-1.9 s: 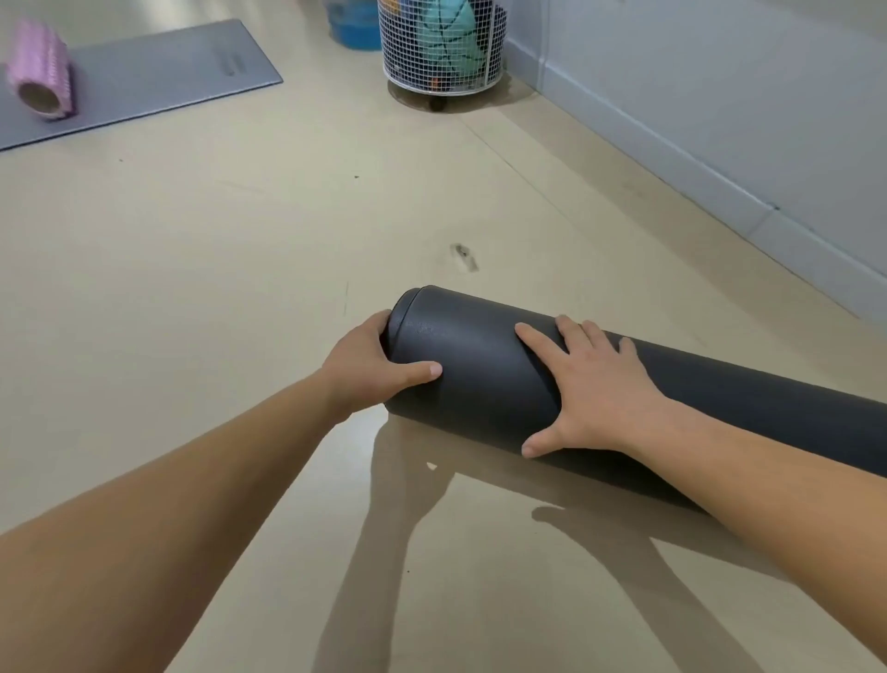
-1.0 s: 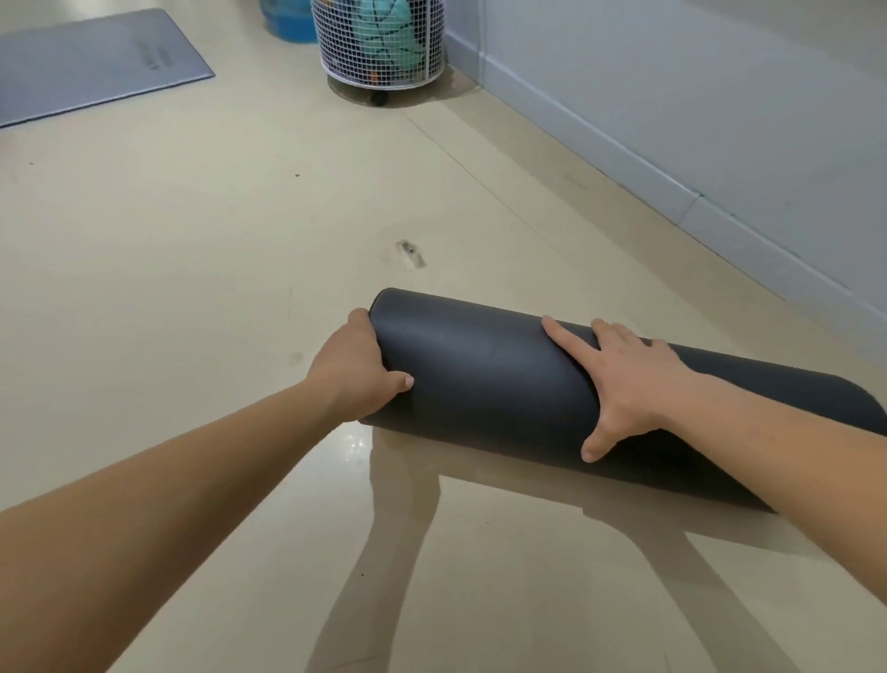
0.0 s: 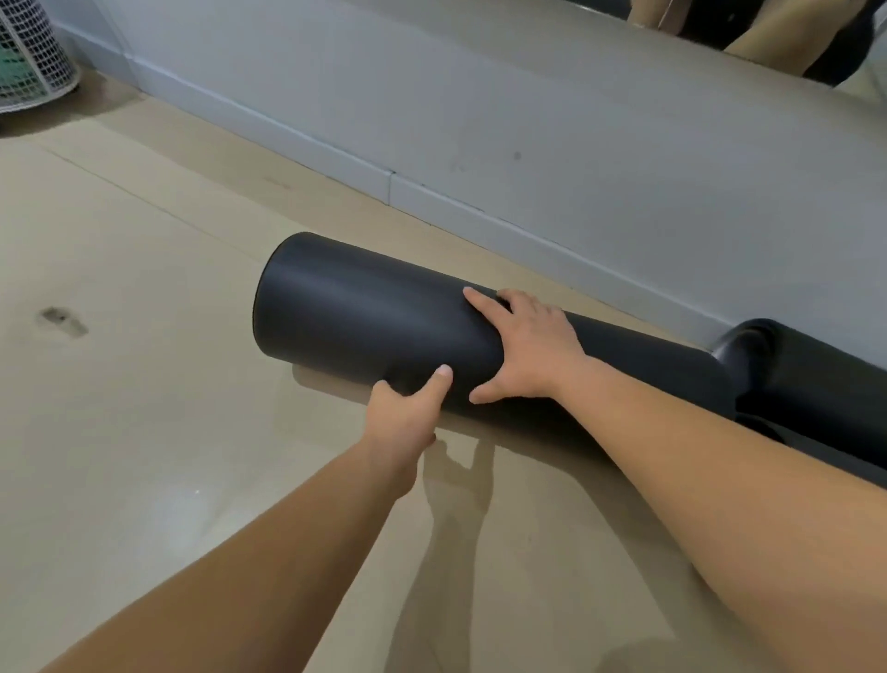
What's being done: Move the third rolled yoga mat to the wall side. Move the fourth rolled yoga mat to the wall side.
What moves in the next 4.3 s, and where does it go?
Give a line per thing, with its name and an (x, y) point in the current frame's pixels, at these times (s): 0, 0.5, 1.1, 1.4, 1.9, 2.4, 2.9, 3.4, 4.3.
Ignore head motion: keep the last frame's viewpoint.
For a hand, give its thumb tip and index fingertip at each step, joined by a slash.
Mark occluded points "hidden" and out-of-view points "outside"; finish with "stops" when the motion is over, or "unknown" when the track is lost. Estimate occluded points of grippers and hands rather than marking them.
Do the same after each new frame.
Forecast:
black rolled yoga mat: (492, 340) (507, 327) (593, 279) (605, 278) (628, 266) (616, 272) (598, 297) hidden hidden
left hand: (451, 365)/(401, 373) (549, 360)/(476, 388) (572, 309)/(532, 326) (594, 299)/(519, 298) (598, 300)/(526, 274) (556, 355)/(517, 321) (265, 454)/(247, 401) outside unknown
right hand: (464, 397)/(467, 280) (558, 418)/(564, 309) (604, 355)/(622, 255) (592, 342)/(620, 261) (614, 343)/(641, 248) (613, 341)/(647, 249) (352, 390)/(373, 372) outside unknown

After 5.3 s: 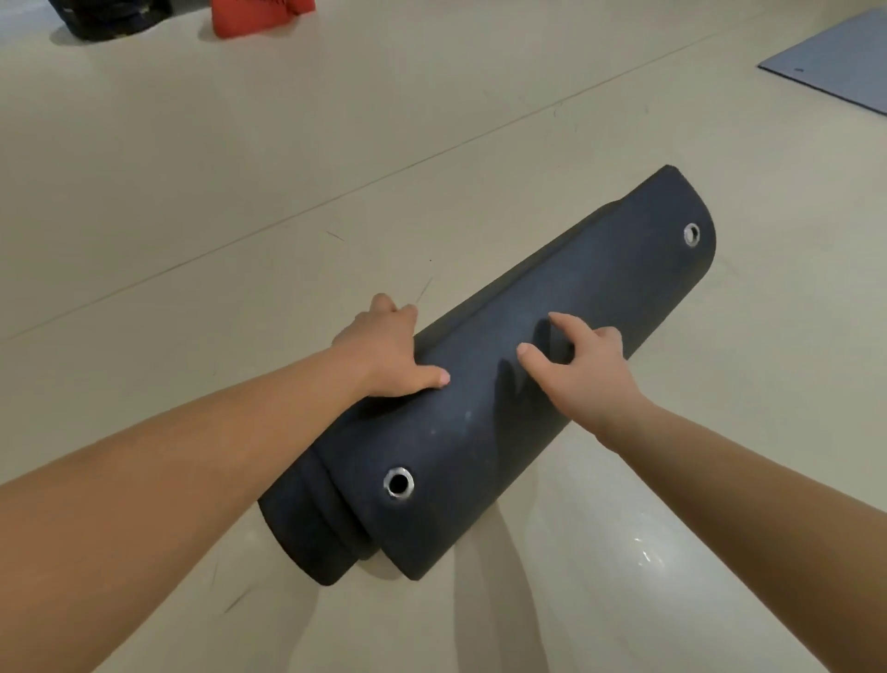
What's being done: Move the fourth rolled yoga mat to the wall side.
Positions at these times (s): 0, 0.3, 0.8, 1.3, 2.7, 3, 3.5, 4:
dark gray rolled yoga mat with eyelets: (499, 382) (542, 442) (588, 491) outside outside outside outside outside
left hand: (447, 379)/(408, 334) (526, 454)/(487, 420) (588, 531)/(518, 452) outside/(814, 497) outside outside outside outside
right hand: (520, 339)/(551, 312) (538, 374)/(610, 354) (665, 475)/(704, 486) outside outside outside outside outside

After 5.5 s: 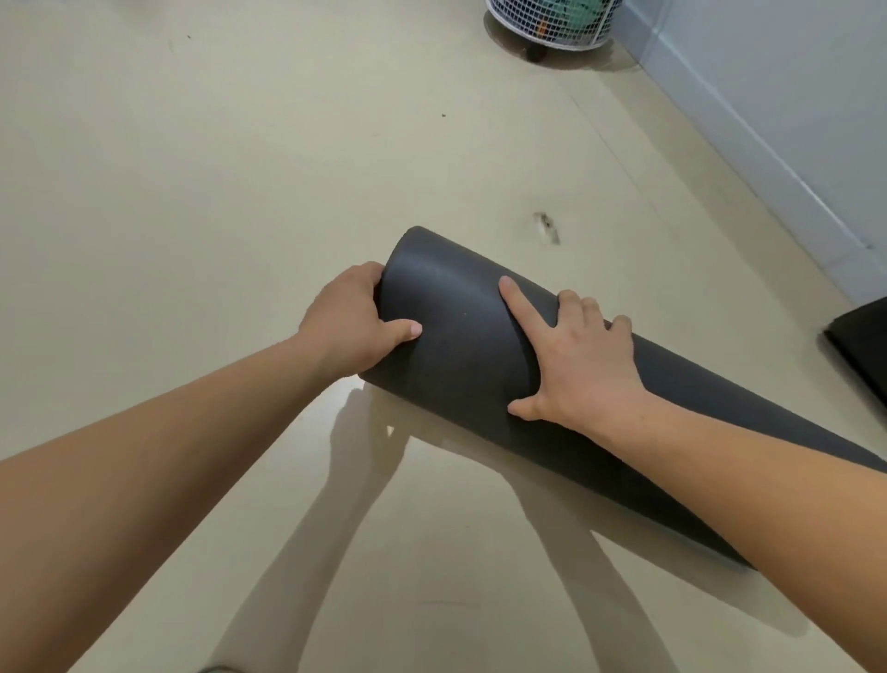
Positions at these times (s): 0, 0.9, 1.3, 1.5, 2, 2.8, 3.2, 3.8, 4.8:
dark gray rolled yoga mat with eyelets: (610, 395) (713, 420) (699, 427) (694, 421) (791, 430) outside outside outside outside
left hand: (416, 324)/(396, 290) (697, 354)/(626, 313) (700, 387)/(586, 346) (718, 391)/(584, 376) (843, 426)/(732, 358) outside/(869, 457) outside outside/(883, 479) outside/(870, 454)
right hand: (501, 407)/(506, 272) (734, 478)/(741, 335) (803, 494)/(787, 371) (803, 510)/(789, 372) (883, 557)/outside outside outside outside outside

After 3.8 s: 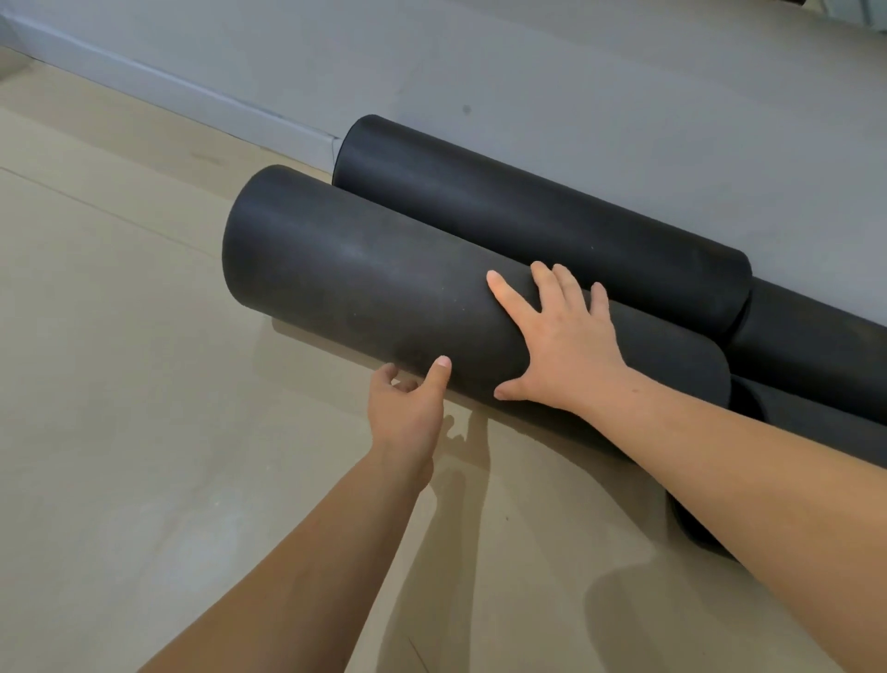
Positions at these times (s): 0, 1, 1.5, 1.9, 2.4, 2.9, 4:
left hand: (443, 356)/(393, 361) (346, 386)/(331, 371) (430, 514)/(423, 438) (439, 633)/(436, 501) outside/(652, 543) (802, 568)/(763, 496) (754, 453)/(750, 419)
right hand: (481, 390)/(490, 258) (395, 389)/(393, 329) (473, 526)/(488, 517) (502, 568)/(505, 599) (766, 601)/(724, 621) (882, 548)/(842, 555) (810, 477)/(879, 533)

